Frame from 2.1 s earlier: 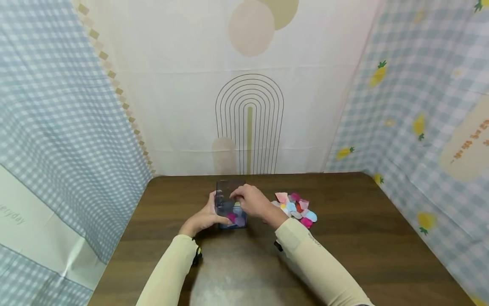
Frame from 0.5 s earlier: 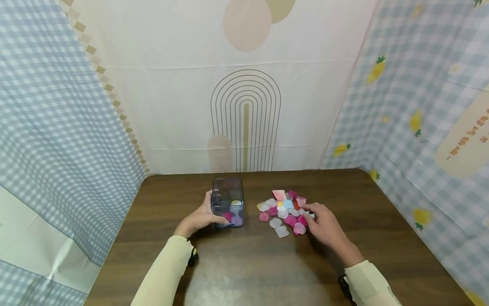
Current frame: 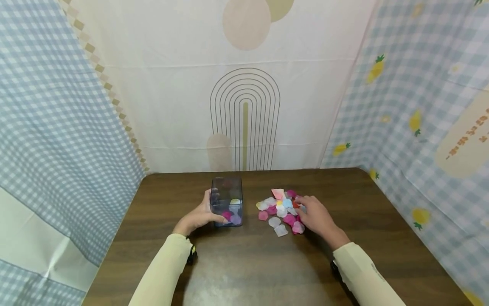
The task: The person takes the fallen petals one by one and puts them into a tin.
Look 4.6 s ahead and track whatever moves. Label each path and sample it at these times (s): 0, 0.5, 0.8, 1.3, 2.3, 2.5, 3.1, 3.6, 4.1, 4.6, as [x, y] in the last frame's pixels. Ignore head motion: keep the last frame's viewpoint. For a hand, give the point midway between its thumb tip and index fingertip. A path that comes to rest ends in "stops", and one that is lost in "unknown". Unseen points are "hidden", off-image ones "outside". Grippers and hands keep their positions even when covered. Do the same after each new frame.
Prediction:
light blue petal: [287, 203] [287, 203] [289, 203] [289, 203] [272, 193] [260, 193] [236, 192] [234, 194] [234, 212] [234, 212]
right hand: [296, 206] [288, 204] [288, 203] [289, 203] [275, 193] [263, 192] [240, 190] [238, 192] stops

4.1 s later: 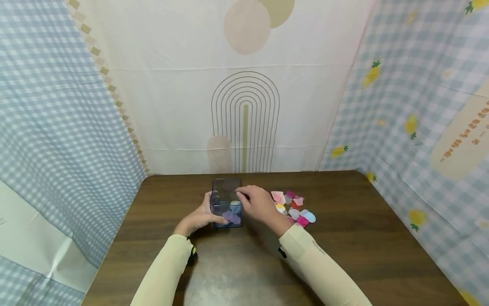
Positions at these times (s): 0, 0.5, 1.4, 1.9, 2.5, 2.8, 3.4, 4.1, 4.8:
pink and cream petal pair: [263, 217] [263, 217] [263, 217] [263, 217] [263, 217] [259, 214] [259, 211] [260, 209] [259, 197]
right hand: [238, 193] [238, 195] [285, 200] [285, 204] [265, 209] [261, 211] [262, 208] [263, 205] [263, 192]

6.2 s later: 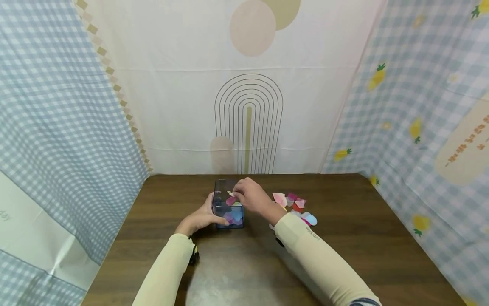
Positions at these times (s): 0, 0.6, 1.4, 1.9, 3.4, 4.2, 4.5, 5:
pink and cream petal pair: [231, 200] [233, 216] stops
right hand: [235, 194] [234, 196] [233, 195] [232, 196] [277, 204] [272, 216] stops

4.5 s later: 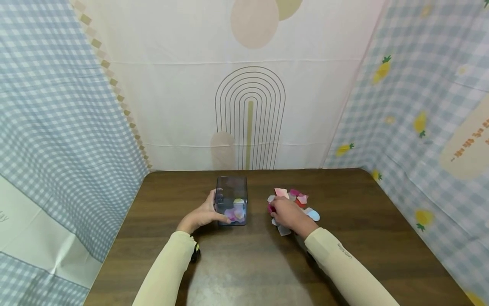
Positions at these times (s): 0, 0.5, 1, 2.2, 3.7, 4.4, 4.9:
magenta petal: [272, 208] [272, 208] [273, 208] [269, 188] [228, 199] stops
right hand: [273, 213] [275, 211] [275, 209] [268, 190] [237, 192] [237, 192] [238, 189]

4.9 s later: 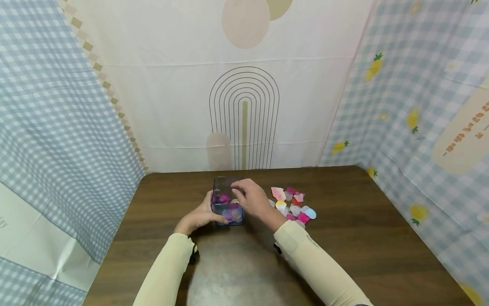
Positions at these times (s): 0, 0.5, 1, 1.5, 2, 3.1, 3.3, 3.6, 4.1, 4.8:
white petal: [271, 203] [271, 203] [271, 203] [271, 203] [271, 203] [265, 203] [266, 203] [264, 198] [244, 184] [233, 193]
right hand: [234, 188] [261, 189] [286, 199] [286, 201] [285, 205] [268, 208] [269, 207] [265, 198] [245, 180] [232, 189]

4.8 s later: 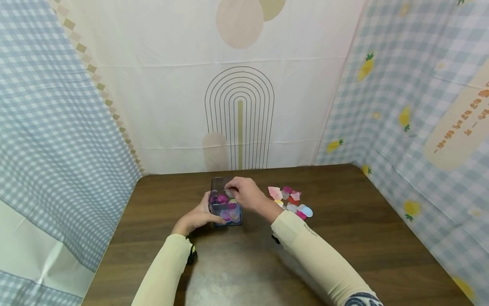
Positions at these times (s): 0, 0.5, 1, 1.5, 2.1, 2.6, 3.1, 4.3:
right hand: [229, 189] [229, 193] [229, 194] [230, 195] [233, 186] [267, 181] [236, 234] [275, 218]

